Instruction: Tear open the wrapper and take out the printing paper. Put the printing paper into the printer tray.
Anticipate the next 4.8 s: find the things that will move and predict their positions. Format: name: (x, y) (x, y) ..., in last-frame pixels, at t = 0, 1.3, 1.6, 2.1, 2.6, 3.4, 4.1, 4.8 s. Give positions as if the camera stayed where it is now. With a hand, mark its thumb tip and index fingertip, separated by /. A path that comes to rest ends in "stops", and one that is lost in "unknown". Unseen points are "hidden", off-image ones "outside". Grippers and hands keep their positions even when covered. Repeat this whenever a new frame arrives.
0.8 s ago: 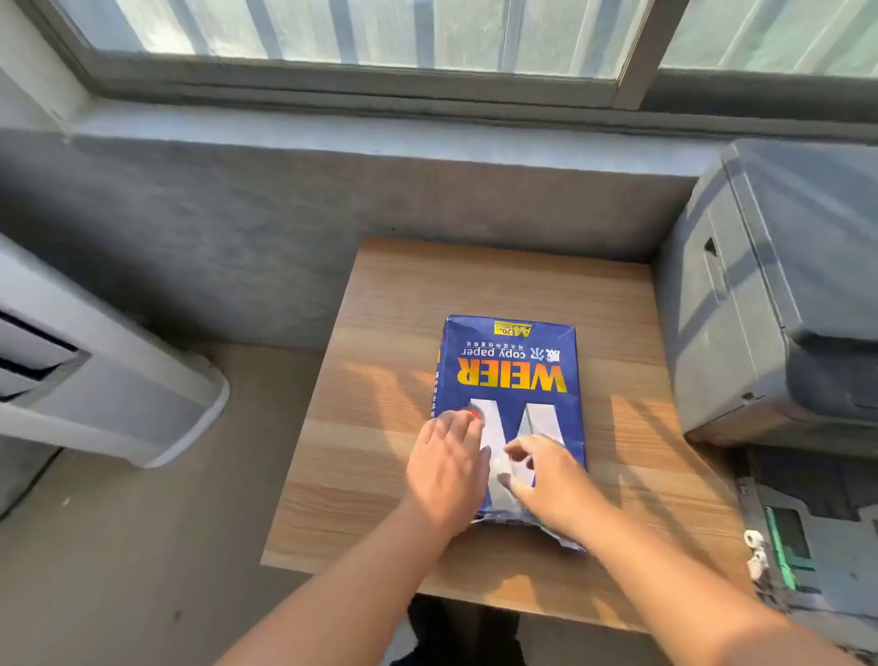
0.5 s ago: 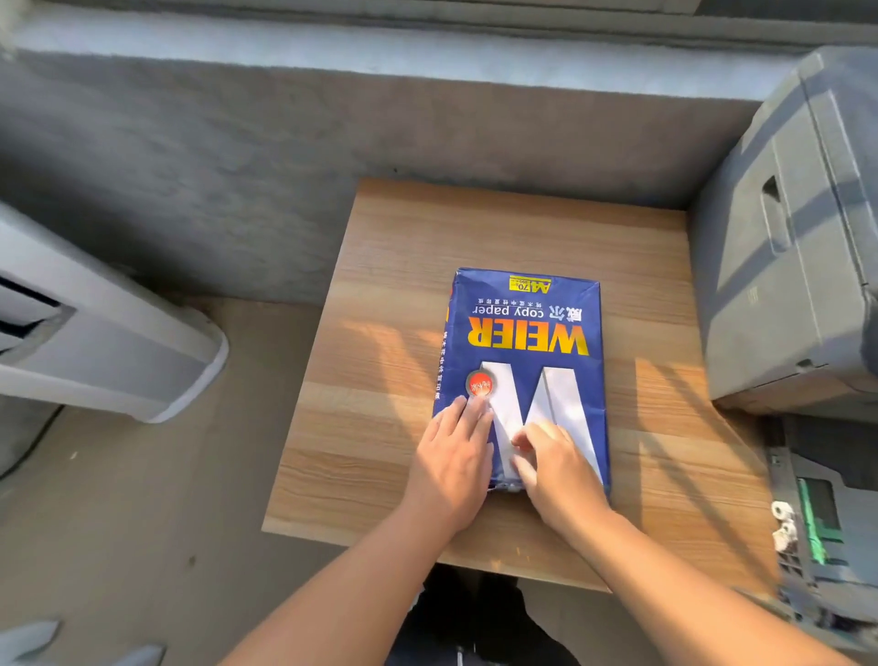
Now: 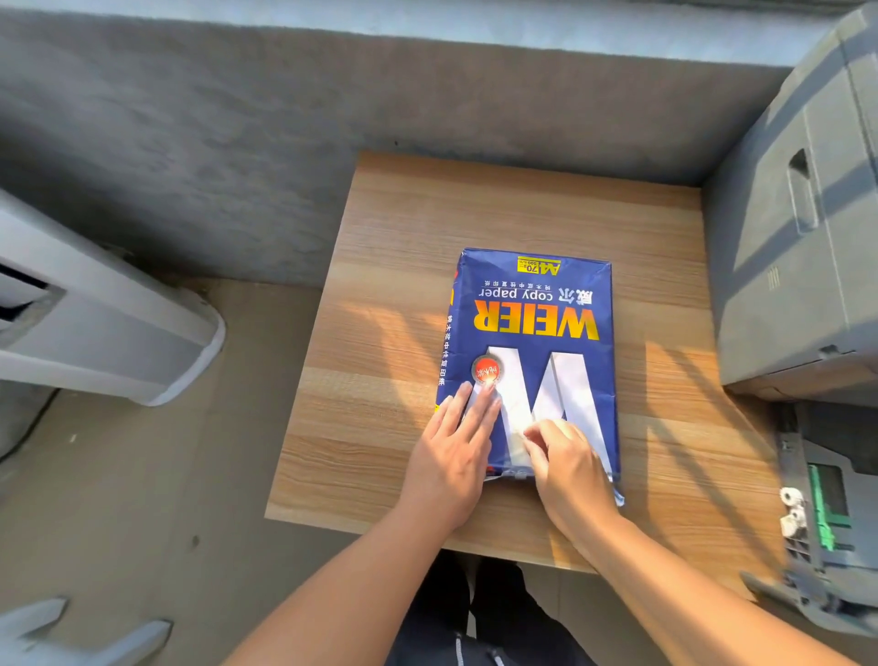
stack of white printing paper: hidden hidden hidden hidden hidden (573, 492) (538, 540) (542, 594)
left hand: (483, 437)/(491, 396) (478, 458)/(480, 417) (475, 460)/(477, 419) (479, 460)/(479, 417) (481, 460)/(481, 416) (481, 460)/(476, 419) (454, 494)/(434, 454) (455, 590)/(443, 539)
right hand: (529, 441)/(528, 444) (580, 493)/(608, 481) (607, 478)/(607, 484) (608, 476)/(610, 480) (601, 502)/(613, 493) (589, 495)/(591, 501) (606, 553)/(611, 524) (613, 620)/(623, 563)

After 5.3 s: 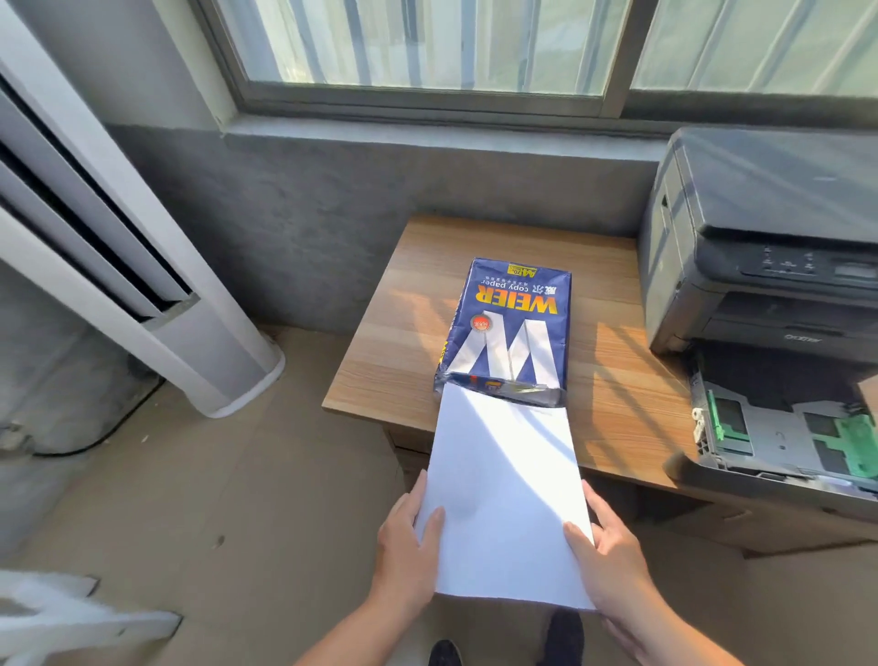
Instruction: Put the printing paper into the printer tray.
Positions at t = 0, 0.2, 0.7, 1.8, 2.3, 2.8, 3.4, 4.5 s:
stack of white printing paper: (508, 492) (510, 517) outside (853, 416) (798, 392) stops
left hand: (437, 511)/(423, 472) (440, 548)/(421, 504) (810, 498)/(765, 459) (787, 427)/(745, 407) (780, 433)/(761, 415) (738, 403)/(722, 393) (738, 423)/(727, 390) (835, 516)/(831, 512)
right hand: (563, 524)/(572, 483) (579, 533)/(578, 481) outside outside (854, 413)/(858, 388) (875, 424)/outside (872, 429)/(870, 438) outside

